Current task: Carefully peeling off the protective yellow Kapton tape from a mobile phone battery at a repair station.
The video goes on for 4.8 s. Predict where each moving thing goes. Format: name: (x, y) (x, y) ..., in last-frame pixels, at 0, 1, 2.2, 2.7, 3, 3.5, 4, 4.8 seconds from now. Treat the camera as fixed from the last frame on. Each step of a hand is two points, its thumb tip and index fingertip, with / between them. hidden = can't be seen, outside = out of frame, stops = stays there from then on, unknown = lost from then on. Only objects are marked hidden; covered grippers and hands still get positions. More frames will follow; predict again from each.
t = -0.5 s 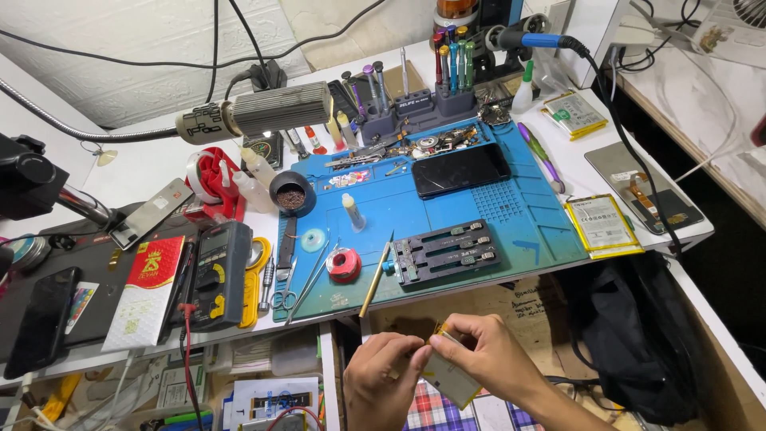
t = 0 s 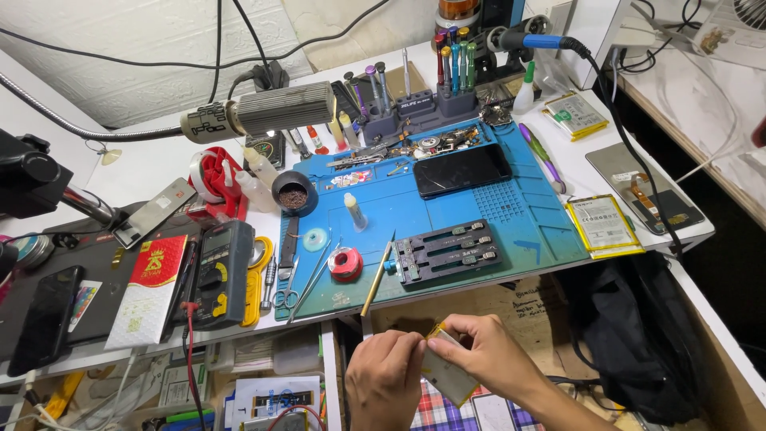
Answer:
silver phone battery with yellow tape edges: (449, 369) (451, 375) (451, 364) (444, 364) (440, 367) (445, 378) (452, 384) (458, 386)
left hand: (424, 339)/(418, 346) (419, 349)/(429, 351) (423, 348)/(422, 339) (412, 345)/(415, 345) (407, 348)/(415, 359) (413, 352)/(420, 362) (419, 356)/(423, 367) (428, 365)/(432, 371)
right hand: (429, 342)/(452, 356) (432, 343)/(446, 356) (434, 330)/(448, 348) (431, 343)/(429, 350) (429, 341)/(420, 352) (429, 346)/(426, 362) (429, 357)/(443, 370) (436, 368)/(439, 370)

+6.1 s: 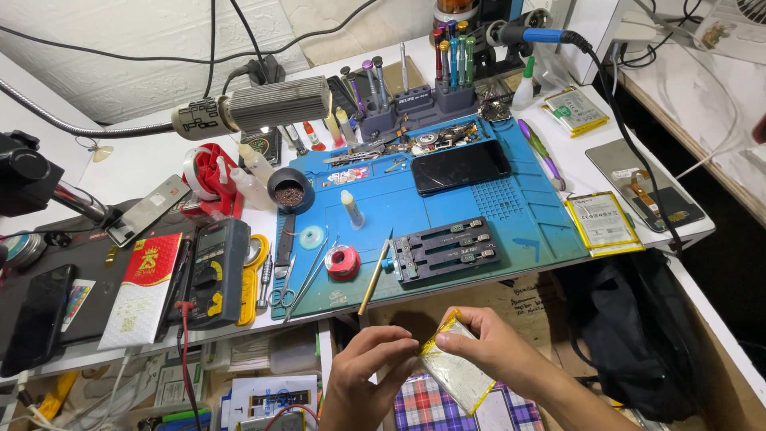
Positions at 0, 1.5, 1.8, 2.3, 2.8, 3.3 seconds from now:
left hand: (417, 360)/(417, 343) (409, 343)/(414, 352) (408, 339)/(416, 351) (395, 331)/(414, 341) (421, 356)/(428, 343) (417, 354)/(430, 342)

